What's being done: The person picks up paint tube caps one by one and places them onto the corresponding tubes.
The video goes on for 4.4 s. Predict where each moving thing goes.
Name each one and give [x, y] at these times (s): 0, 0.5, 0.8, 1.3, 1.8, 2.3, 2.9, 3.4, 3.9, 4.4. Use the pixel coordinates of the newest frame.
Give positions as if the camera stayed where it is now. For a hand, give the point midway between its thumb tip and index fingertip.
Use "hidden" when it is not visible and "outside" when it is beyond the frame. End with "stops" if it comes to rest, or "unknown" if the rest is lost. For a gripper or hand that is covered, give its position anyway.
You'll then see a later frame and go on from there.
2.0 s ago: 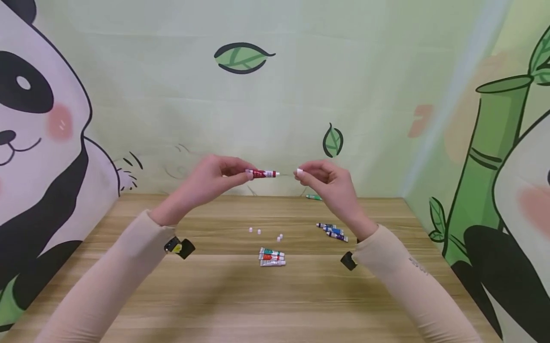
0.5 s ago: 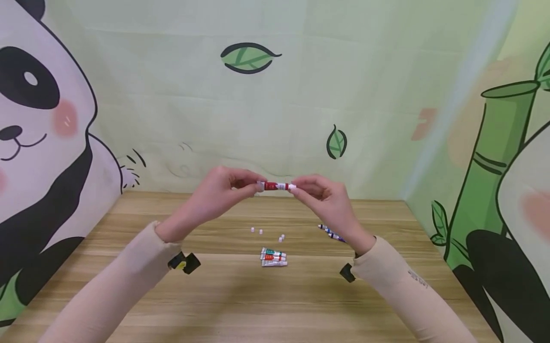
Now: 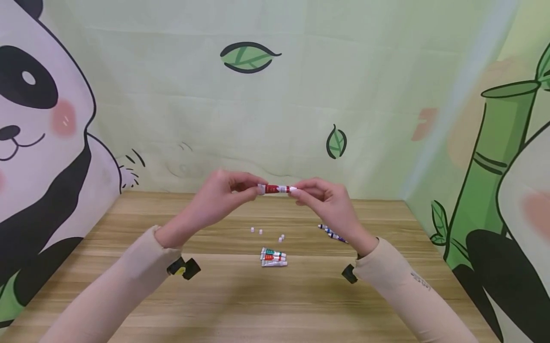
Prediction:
red paint tube: [274, 190] [276, 191] [277, 192] [268, 194] [268, 196] [270, 198] [274, 201] [276, 200] [272, 201] [277, 196]
white tube cap: [293, 191] [295, 192] [295, 193] [287, 194] [287, 197] [288, 200] [292, 203] [294, 203] [290, 204] [295, 198]
right hand: [289, 191] [289, 191] [290, 192] [292, 191] [287, 199] [286, 201] [288, 204] [289, 204] [288, 204] [290, 199]

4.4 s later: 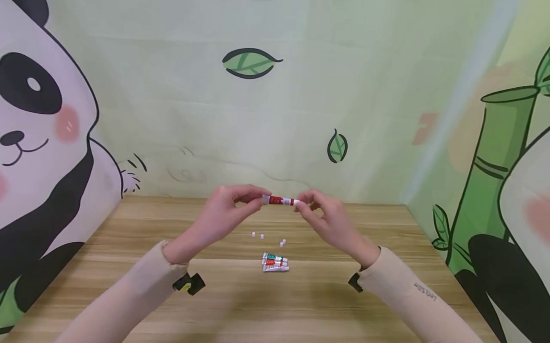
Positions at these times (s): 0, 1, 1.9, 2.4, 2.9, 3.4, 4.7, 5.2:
red paint tube: [278, 200] [280, 202] [280, 204] [282, 203] [284, 205] [280, 222] [278, 276] [275, 280]
white tube cap: [297, 202] [298, 205] [298, 204] [299, 204] [301, 206] [297, 222] [292, 277] [289, 281]
left hand: [266, 198] [266, 199] [268, 200] [269, 200] [270, 202] [270, 219] [268, 267] [266, 271]
right hand: [291, 203] [292, 205] [293, 206] [293, 206] [294, 208] [292, 222] [287, 270] [285, 274]

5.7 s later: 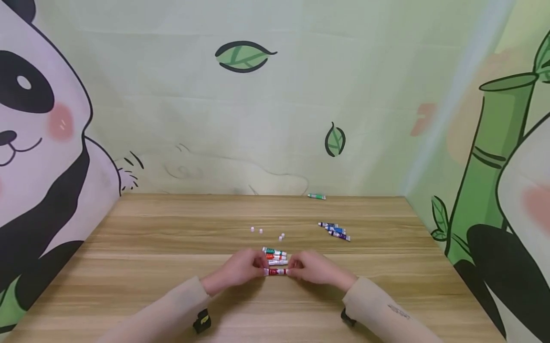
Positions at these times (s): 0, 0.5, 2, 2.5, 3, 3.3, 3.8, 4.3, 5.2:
light green paint tube: [316, 196] [316, 196] [316, 196] [315, 196] [315, 196] [315, 196] [311, 202] [311, 212] [311, 218]
left hand: [265, 263] [263, 260] [253, 253] [250, 252] [247, 249] [243, 246] [235, 229] [244, 221] [254, 224]
right hand: [284, 265] [285, 261] [306, 215] [312, 194] [311, 195] [310, 197] [303, 203] [303, 212] [304, 216]

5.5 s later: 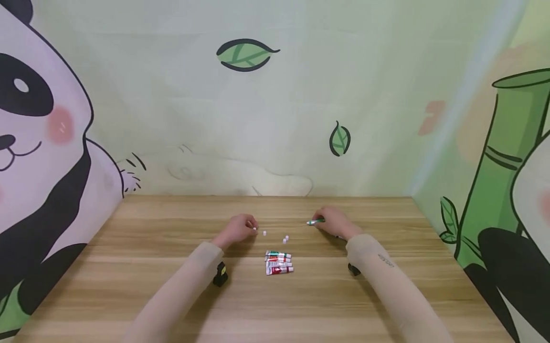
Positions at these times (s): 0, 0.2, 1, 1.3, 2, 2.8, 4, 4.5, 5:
light green paint tube: [316, 221] [317, 221] [319, 189] [326, 169] [319, 162] [295, 180] [294, 192] stops
white tube cap: [255, 230] [254, 228] [228, 191] [220, 167] [241, 168] [267, 180] [275, 193] stops
left hand: [256, 227] [254, 226] [231, 189] [224, 169] [242, 171] [266, 183] [274, 194] stops
right hand: [308, 220] [308, 219] [310, 189] [315, 172] [309, 166] [288, 184] [284, 195] stops

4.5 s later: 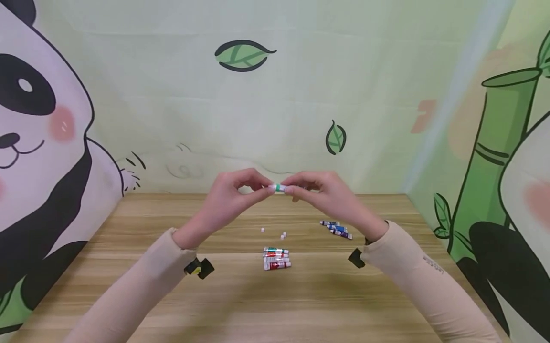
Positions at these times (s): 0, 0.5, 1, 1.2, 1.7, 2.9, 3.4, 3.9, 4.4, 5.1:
left hand: [271, 189] [268, 190] [270, 189] [269, 188] [271, 193] [272, 194] [271, 191] [270, 195] [268, 196] [265, 199]
right hand: [280, 189] [278, 191] [279, 193] [279, 193] [281, 190] [281, 188] [281, 186] [280, 192] [289, 194] [288, 198]

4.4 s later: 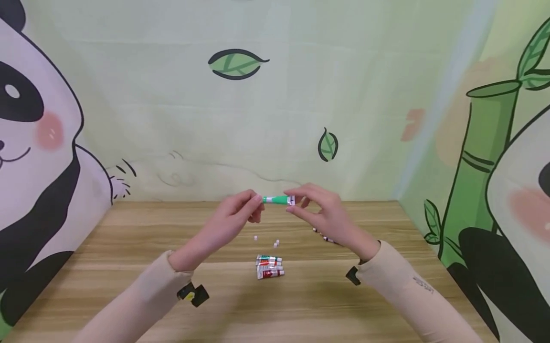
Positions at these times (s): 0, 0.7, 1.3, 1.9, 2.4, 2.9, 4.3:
light green paint tube: [279, 200] [276, 202] [273, 201] [274, 206] [273, 218] [274, 233] [272, 253]
white tube cap: [260, 199] [258, 202] [256, 200] [258, 205] [260, 218] [261, 232] [259, 253]
left hand: [261, 203] [258, 206] [257, 206] [260, 208] [260, 215] [261, 229] [258, 248]
right hand: [283, 201] [281, 205] [280, 207] [281, 208] [279, 216] [279, 231] [278, 248]

